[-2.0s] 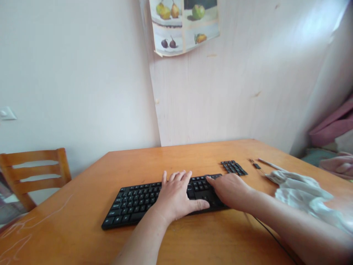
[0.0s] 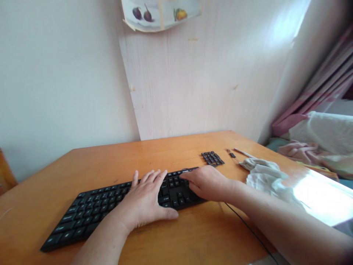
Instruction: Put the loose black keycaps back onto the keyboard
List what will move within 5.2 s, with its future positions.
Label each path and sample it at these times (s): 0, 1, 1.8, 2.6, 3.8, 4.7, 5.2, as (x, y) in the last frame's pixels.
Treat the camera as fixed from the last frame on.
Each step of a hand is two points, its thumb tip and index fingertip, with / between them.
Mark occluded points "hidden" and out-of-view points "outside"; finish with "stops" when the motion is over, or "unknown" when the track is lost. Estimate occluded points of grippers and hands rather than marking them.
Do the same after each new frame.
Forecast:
white cleaning wipe: (269, 183) (269, 183) (269, 183) (269, 183) (269, 183) (270, 188) (241, 197)
right hand: (192, 183)/(186, 182) (193, 180)/(184, 176) (194, 178)/(189, 178) (196, 177)/(187, 174) (198, 157)/(197, 157) (279, 178)/(283, 182) (244, 171)/(244, 173)

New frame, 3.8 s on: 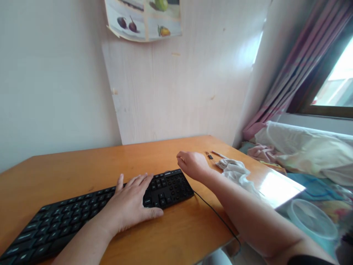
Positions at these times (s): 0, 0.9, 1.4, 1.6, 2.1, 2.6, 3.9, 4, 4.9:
white cleaning wipe: (238, 176) (239, 184) (214, 192) (193, 197) (172, 203) (164, 184) (172, 188) (173, 188) (169, 180)
left hand: (160, 210)/(153, 175) (165, 195)/(156, 170) (165, 185)/(168, 177) (171, 187)/(173, 177) (168, 184)/(165, 182) (159, 178)/(162, 181) (167, 182)/(169, 184) (167, 182)/(169, 184) (151, 183)/(154, 180)
right hand: (180, 159)/(179, 160) (245, 175)/(248, 178) (217, 169)/(217, 171) (196, 173)/(195, 174) (169, 179)/(165, 174) (169, 186)/(166, 178) (166, 182)/(170, 183) (169, 181)/(172, 182) (171, 176)/(175, 178)

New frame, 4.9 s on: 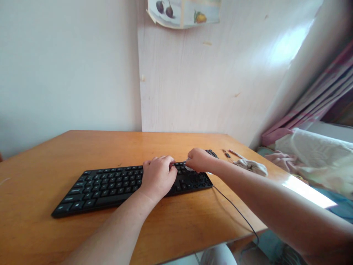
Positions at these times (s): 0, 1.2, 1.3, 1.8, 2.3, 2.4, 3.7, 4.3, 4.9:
white cleaning wipe: (189, 168) (199, 172) (199, 173) (200, 171) (199, 173) (200, 174) (204, 178) (206, 178) (197, 169)
left hand: (173, 167)/(175, 165) (192, 195)/(181, 167) (192, 193)/(181, 167) (193, 195)/(181, 168) (192, 194)/(181, 169) (192, 193)/(180, 169) (193, 196)/(180, 170) (189, 173)/(190, 175) (187, 163)/(189, 171)
right hand: (190, 165)/(192, 168) (189, 169)/(194, 172) (190, 170)/(194, 172) (190, 167)/(193, 171) (189, 170)/(192, 172) (190, 171)/(193, 174) (195, 174)/(195, 176) (195, 168)/(197, 171) (193, 174)/(188, 164)

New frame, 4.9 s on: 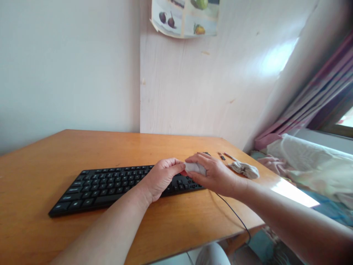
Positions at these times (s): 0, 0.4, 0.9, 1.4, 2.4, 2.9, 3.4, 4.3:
white cleaning wipe: (195, 169) (197, 164) (192, 168) (188, 171) (188, 171) (188, 169) (190, 173) (194, 180)
left hand: (186, 164)/(187, 171) (180, 163)/(182, 167) (174, 164)/(175, 168) (173, 166)/(175, 168) (173, 166)/(175, 169) (173, 167)/(175, 169) (172, 167)/(175, 169) (174, 168)/(175, 172)
right hand: (191, 174)/(186, 165) (195, 165)/(193, 166) (191, 168)/(190, 168) (190, 169)/(190, 170) (193, 170)/(191, 171) (191, 168)/(190, 169) (192, 172)/(191, 172) (199, 179)/(196, 181)

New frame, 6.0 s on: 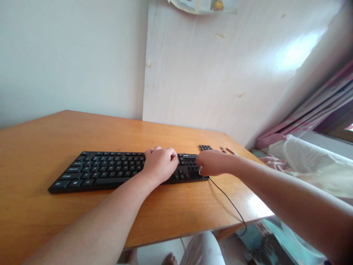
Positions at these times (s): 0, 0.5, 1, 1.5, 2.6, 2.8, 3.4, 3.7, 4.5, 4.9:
white cleaning wipe: (200, 171) (199, 171) (193, 174) (201, 174) (191, 159) (195, 158) (196, 159) (195, 160) (195, 159) (196, 164)
left hand: (175, 158)/(175, 162) (174, 157)/(175, 162) (174, 158)/(175, 162) (175, 157)/(176, 162) (187, 159)/(185, 165) (187, 159)/(187, 165) (191, 161)/(189, 165) (192, 162)/(188, 167) (186, 163)/(186, 168) (185, 163)/(187, 168)
right hand: (205, 171)/(205, 171) (204, 171)/(204, 172) (198, 175)/(198, 177) (204, 173)/(207, 175) (191, 156)/(187, 157) (192, 162)/(190, 160) (192, 160)/(195, 163) (191, 160)/(196, 165) (191, 162)/(190, 165) (194, 159)/(189, 163)

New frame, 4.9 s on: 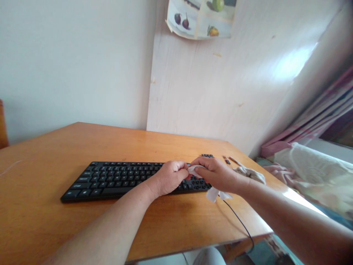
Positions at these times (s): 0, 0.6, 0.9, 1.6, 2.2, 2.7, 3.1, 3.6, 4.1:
white cleaning wipe: (199, 174) (203, 178) (204, 183) (209, 186) (200, 185) (208, 186) (210, 186) (211, 191) (213, 190)
left hand: (188, 173)/(190, 178) (191, 178)/(192, 181) (185, 171)/(188, 173) (185, 171)/(186, 173) stops
right hand: (196, 169)/(192, 173) (198, 177)/(197, 180) (203, 184)/(202, 185) (213, 185)/(211, 189) (203, 188)/(197, 188) (211, 186)/(208, 190) (212, 186)/(209, 190) (203, 187)/(199, 190) (206, 187)/(202, 190)

